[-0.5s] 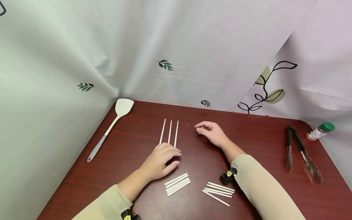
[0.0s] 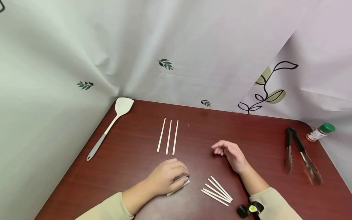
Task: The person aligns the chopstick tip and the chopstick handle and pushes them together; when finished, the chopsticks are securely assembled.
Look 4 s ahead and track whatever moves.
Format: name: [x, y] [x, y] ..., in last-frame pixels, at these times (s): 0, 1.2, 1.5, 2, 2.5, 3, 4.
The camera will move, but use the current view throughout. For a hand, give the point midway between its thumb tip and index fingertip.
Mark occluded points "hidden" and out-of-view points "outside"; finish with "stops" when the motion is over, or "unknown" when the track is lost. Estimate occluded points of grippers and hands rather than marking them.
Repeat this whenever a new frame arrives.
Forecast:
white chopstick handle: hidden [178, 179] [177, 178] [180, 177] [187, 181] [192, 188] [195, 194]
white chopstick tip: [222, 188] [218, 186] [218, 186] [222, 179] [207, 182] [203, 191] [203, 194]
left hand: [185, 179] [181, 182] [180, 182] [184, 182] [189, 185] [191, 193] [194, 199]
right hand: [218, 148] [209, 187] [209, 187] [214, 180] [204, 189] [199, 196] [200, 199]

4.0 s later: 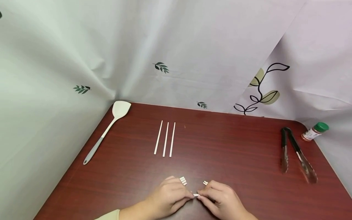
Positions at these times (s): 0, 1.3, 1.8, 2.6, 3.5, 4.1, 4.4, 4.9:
white chopstick handle: [192, 196] [192, 196] [196, 186] [197, 176] [190, 165] [183, 157] [180, 154] [178, 151]
white chopstick tip: [200, 195] [199, 196] [214, 179] [203, 150] [191, 144] [184, 136] [181, 134] [179, 131]
left hand: [190, 200] [191, 201] [191, 196] [196, 182] [189, 170] [182, 162] [178, 158] [176, 155]
right hand: [196, 199] [196, 201] [211, 183] [203, 145] [188, 143] [181, 138] [178, 135] [177, 132]

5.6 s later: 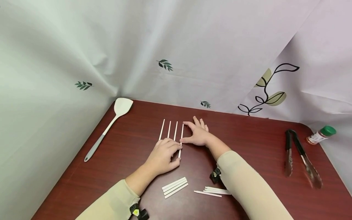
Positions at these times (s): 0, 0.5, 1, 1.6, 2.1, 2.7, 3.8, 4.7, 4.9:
white chopstick handle: [174, 183] [174, 183] [174, 183] [174, 183] [177, 183] [178, 183] [176, 186] [194, 195] [194, 195]
white chopstick tip: [218, 189] [218, 189] [218, 189] [218, 189] [218, 189] [217, 189] [221, 184] [203, 192] [204, 193]
left hand: [178, 154] [180, 153] [178, 161] [172, 171] [179, 184] [177, 186] [176, 187] [188, 192] [189, 194]
right hand: [180, 131] [193, 126] [213, 138] [229, 157] [210, 184] [208, 194] [212, 187] [202, 199] [202, 199]

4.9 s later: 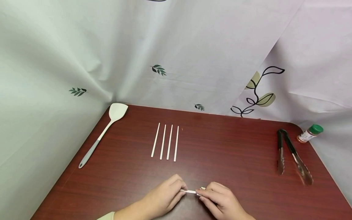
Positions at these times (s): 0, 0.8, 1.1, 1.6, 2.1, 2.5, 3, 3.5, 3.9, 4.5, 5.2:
white chopstick handle: [185, 191] [188, 194] [189, 195] [190, 194] [191, 186] [193, 189] [191, 172] [187, 166] [186, 162] [183, 154] [183, 154]
white chopstick tip: [199, 193] [199, 197] [200, 196] [200, 196] [209, 180] [208, 164] [196, 147] [189, 143] [187, 140] [184, 136] [184, 136]
left hand: [184, 195] [186, 198] [186, 200] [187, 198] [187, 192] [191, 199] [191, 176] [187, 171] [186, 167] [183, 158] [183, 157]
right hand: [197, 199] [196, 201] [196, 200] [196, 199] [210, 182] [207, 159] [194, 141] [185, 142] [184, 140] [181, 133] [182, 132]

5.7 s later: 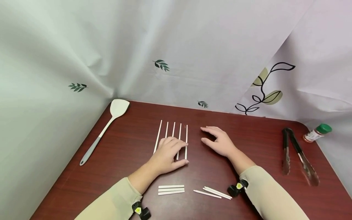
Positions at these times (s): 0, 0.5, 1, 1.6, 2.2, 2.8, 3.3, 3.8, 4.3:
white chopstick handle: [171, 186] [171, 186] [171, 186] [171, 186] [175, 189] [177, 189] [179, 185] [185, 185] [192, 193]
white chopstick tip: [218, 193] [218, 193] [218, 193] [216, 192] [216, 193] [216, 195] [217, 187] [218, 186] [206, 194]
left hand: [185, 155] [178, 163] [178, 177] [177, 188] [178, 192] [178, 193] [179, 186] [184, 185] [189, 194]
right hand: [199, 135] [209, 152] [212, 182] [206, 195] [207, 196] [210, 198] [209, 191] [209, 188] [203, 197]

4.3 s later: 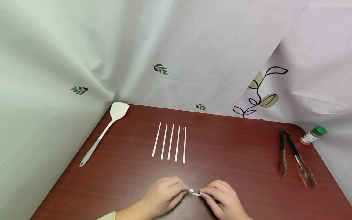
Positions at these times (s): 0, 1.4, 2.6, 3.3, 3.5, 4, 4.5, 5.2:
white chopstick handle: [188, 191] [191, 197] [193, 178] [199, 167] [197, 167] [193, 159] [191, 156] [191, 156]
white chopstick tip: [203, 193] [199, 197] [211, 172] [207, 146] [201, 146] [196, 140] [193, 138] [193, 137]
left hand: [186, 194] [188, 203] [191, 182] [198, 177] [197, 178] [193, 167] [191, 163] [191, 163]
right hand: [200, 197] [197, 201] [209, 175] [207, 140] [200, 141] [193, 143] stops

